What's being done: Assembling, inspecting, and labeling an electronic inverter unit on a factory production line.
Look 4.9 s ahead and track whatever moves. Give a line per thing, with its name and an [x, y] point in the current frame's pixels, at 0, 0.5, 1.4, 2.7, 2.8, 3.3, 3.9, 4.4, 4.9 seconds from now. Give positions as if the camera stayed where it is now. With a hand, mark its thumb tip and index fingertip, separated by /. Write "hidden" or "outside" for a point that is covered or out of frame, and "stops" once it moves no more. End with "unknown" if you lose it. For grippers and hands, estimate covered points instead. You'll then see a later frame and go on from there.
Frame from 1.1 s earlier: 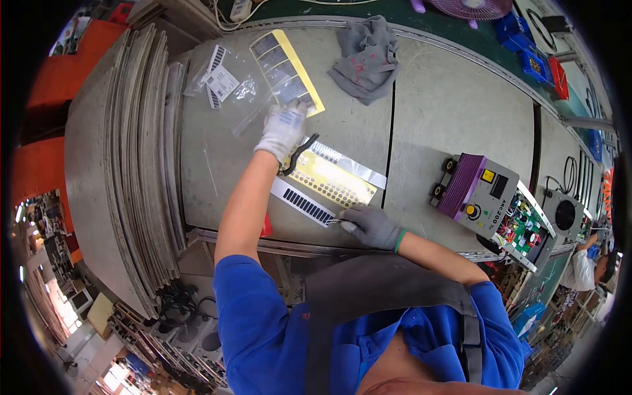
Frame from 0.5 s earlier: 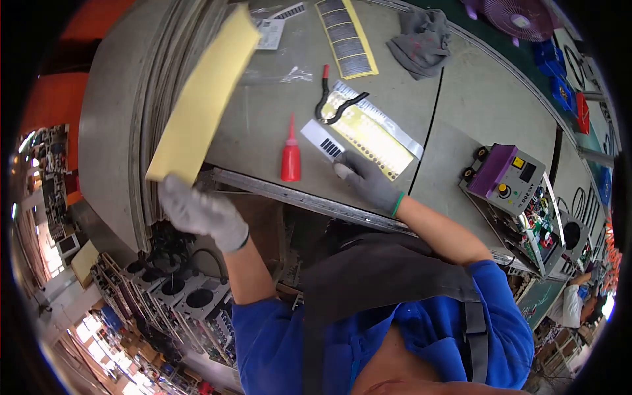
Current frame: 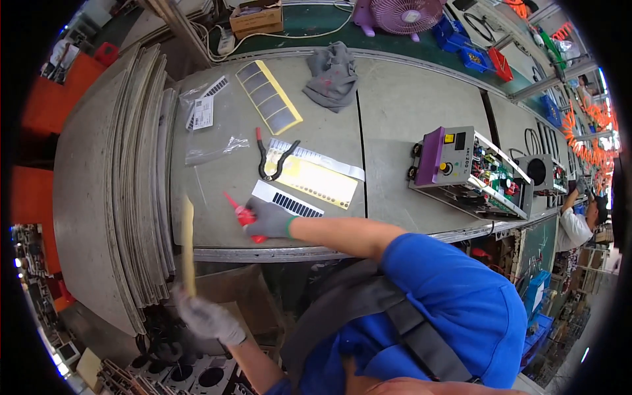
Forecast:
yellow sheet of gray labels: [188, 247] [247, 221] [286, 213] [303, 218] [296, 217] [286, 210] [294, 212] stops
red glue bottle: [248, 219] [348, 89] [366, 91] stops
white strip of black stickers: [288, 201] [288, 201] [299, 181] stops
gray rating label: hidden hidden [255, 195] [271, 194] [270, 195] [238, 186] [533, 234] [523, 234] [545, 226]
inverter unit with purple front: [470, 172] [470, 172] [470, 172] [470, 172] [470, 172] [470, 172] [467, 171] [483, 172] [490, 171]
left hand: [192, 300]/[182, 292] [297, 244]/[285, 232] [315, 238]/[296, 218] [273, 194]/[266, 191] [269, 195]/[265, 192] [245, 203]/[237, 197] [490, 238]/[490, 219] [515, 213]/[509, 210] [552, 159]/[543, 146]
right hand: [251, 231]/[255, 210] [347, 101]/[355, 86] [336, 210]/[336, 204] [284, 195]/[285, 190] [289, 208]/[289, 204] [299, 220]/[292, 208] [534, 247]/[536, 241] [526, 242]/[525, 237] [550, 221]/[546, 217]

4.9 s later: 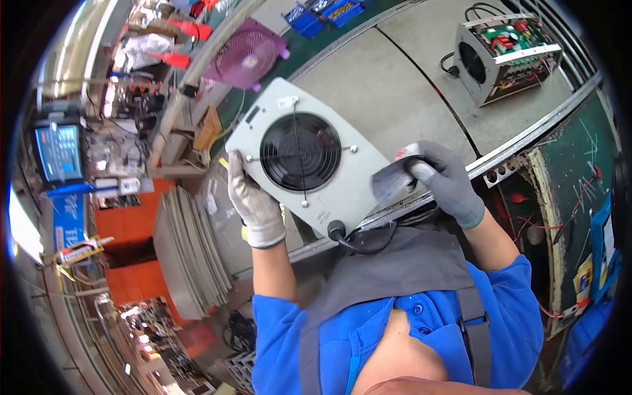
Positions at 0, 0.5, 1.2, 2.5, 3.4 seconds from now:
gray rating label: [392, 181] [324, 194] [319, 188] [332, 173] hidden
inverter unit with purple front: [304, 163] [311, 153] [315, 146] [313, 146] [349, 160]
left hand: [234, 157]/[246, 139] [225, 157]/[236, 140] [224, 155]/[238, 140] [233, 160]/[237, 141] [376, 216]/[372, 206]
right hand: [413, 162]/[399, 161] [343, 181]/[347, 174] [332, 173]/[335, 166] [320, 131]/[338, 107] [419, 140]/[407, 142]

